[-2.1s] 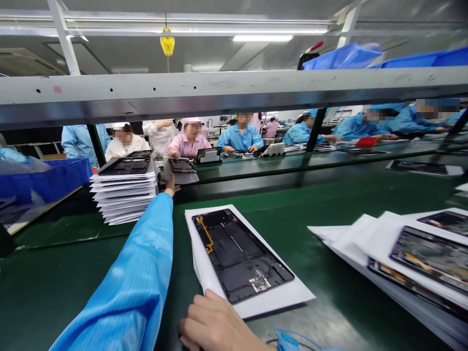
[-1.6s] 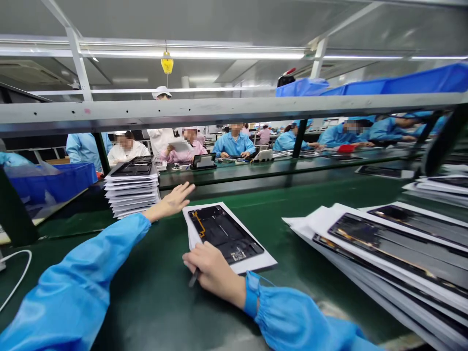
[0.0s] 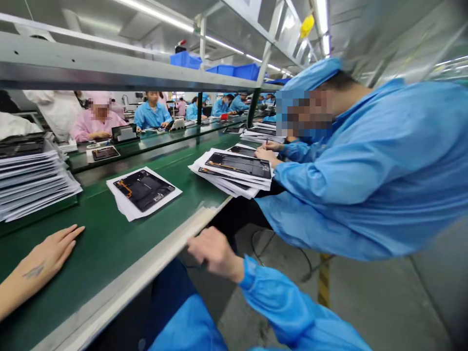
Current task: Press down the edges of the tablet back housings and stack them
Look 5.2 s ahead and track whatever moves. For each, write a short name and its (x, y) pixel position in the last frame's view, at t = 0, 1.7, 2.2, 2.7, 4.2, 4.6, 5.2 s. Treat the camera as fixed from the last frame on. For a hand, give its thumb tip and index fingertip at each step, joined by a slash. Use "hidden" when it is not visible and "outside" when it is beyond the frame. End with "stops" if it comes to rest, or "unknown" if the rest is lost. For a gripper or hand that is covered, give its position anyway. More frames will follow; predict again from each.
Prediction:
stack of tablet housings with white sheets: (234, 174) (222, 176) (222, 174) (191, 168) (153, 186) stops
black tablet housing with orange cable on a white sheet: (238, 164) (219, 163) (220, 160) (185, 151) (142, 167) (137, 166) (131, 167)
left hand: (74, 241)/(85, 229) (211, 166)/(214, 169) (209, 166)/(213, 170) (167, 166)/(170, 167) (110, 177)/(111, 173) (70, 202)/(79, 195) (114, 165)/(119, 169)

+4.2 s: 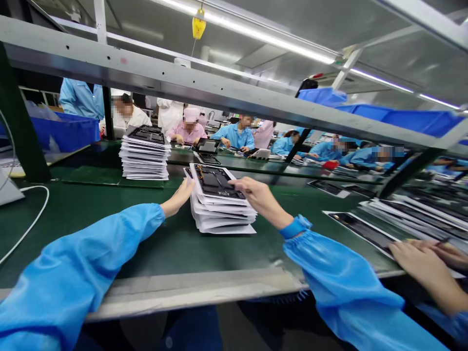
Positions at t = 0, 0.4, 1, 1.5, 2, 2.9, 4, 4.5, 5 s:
black tablet housing with orange cable on a white sheet: (218, 181) (215, 178) (210, 177) (167, 214) (149, 242) (148, 238) stops
black pry tool: hidden hidden hidden (253, 271) (135, 307) (118, 297) (115, 290) (107, 304) (108, 311)
left hand: (200, 181)/(198, 177) (172, 188)/(174, 184) (206, 172)/(206, 177) (148, 213)/(149, 210) (108, 249)/(116, 242) (108, 277)/(110, 276) (106, 263)/(106, 269) (96, 276)/(103, 276) (91, 287)/(99, 287)
right hand: (233, 184)/(229, 184) (201, 195)/(199, 188) (206, 179)/(208, 174) (238, 259)/(212, 262) (125, 295)/(110, 286) (127, 274)/(113, 279) (125, 267)/(111, 278) (119, 276)/(105, 277) (119, 282)/(106, 278)

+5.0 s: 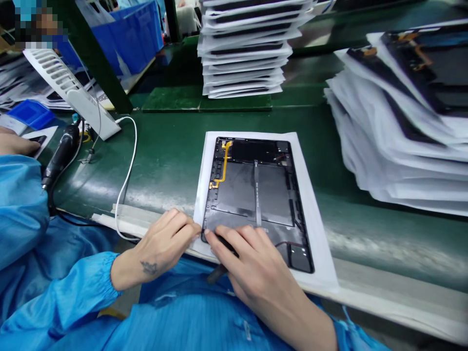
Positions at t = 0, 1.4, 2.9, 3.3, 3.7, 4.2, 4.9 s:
left hand: (192, 234)/(200, 235) (199, 231)/(194, 236) (206, 238)/(213, 212) (207, 239)/(214, 213) (208, 242)/(213, 215) (207, 237)/(213, 216) (207, 234)/(213, 211)
right hand: (225, 247)/(206, 232) (240, 255)/(223, 214) (231, 240)/(212, 233) (210, 244)/(214, 243) (235, 236)/(212, 228) (229, 239)/(208, 231) (206, 244)/(219, 252)

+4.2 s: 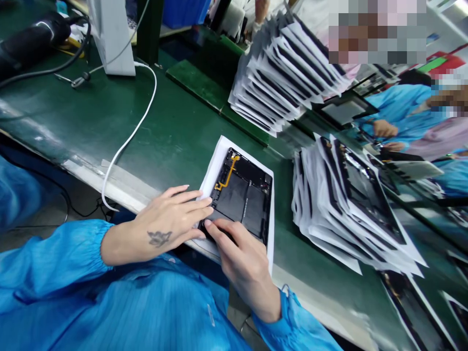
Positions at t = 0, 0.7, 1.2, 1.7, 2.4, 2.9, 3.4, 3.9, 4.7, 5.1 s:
black pry tool: hidden hidden hidden (348, 335) (233, 294) (265, 257) (257, 260) (261, 259) (264, 265) (285, 305)
left hand: (205, 228)/(212, 211) (207, 226)/(215, 207) (207, 225)/(224, 201) (185, 230)/(210, 226) (186, 231)/(209, 231) (201, 245)/(216, 234) (200, 246)/(214, 236) (205, 240)/(209, 234) (203, 238)/(208, 234) (209, 237)/(216, 236)
right hand: (221, 235)/(205, 223) (210, 235)/(209, 243) (213, 232)/(209, 238) (354, 326)/(280, 272) (222, 261)/(226, 252) (240, 243)/(232, 244) (230, 239)/(222, 243) (232, 240)/(224, 241) (240, 246)/(232, 247) (252, 264)/(244, 260)

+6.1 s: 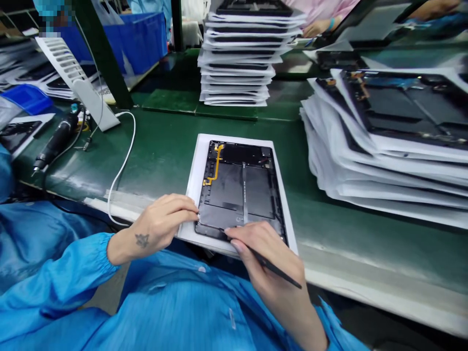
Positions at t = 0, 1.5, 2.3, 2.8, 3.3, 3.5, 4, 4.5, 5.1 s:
black tablet housing with orange cable on a white sheet: (240, 191) (168, 80) (180, 89) stops
black tablet housing with orange cable on a white sheet: (409, 105) (409, 105) (402, 102) (412, 103) (377, 93) (277, 152) (237, 201) stops
black pry tool: (267, 263) hidden hidden hidden hidden outside (263, 287) (268, 308) (208, 261)
left hand: (180, 214)/(198, 220) (154, 63)/(147, 65) (248, 60)/(266, 32) (300, 128)/(335, 121) (464, 51)/(394, 96) (295, 135)/(266, 141) (200, 198)/(203, 170) (194, 243)/(194, 245) (190, 227)/(194, 223)

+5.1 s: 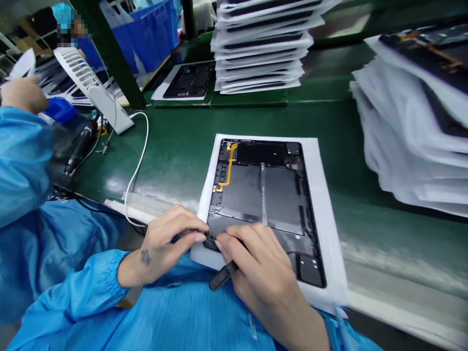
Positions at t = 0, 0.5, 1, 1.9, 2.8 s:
black pry tool: (225, 274) (231, 288) (236, 292) (225, 278) (216, 281)
left hand: (204, 235)/(208, 230) (205, 233)/(208, 237) (200, 247)/(207, 247) (207, 238)/(211, 238) (186, 235)/(201, 227)
right hand: (230, 243)/(217, 246) (234, 251)/(214, 238) (237, 251)/(215, 244) (228, 244)/(213, 250) (227, 252)/(208, 234)

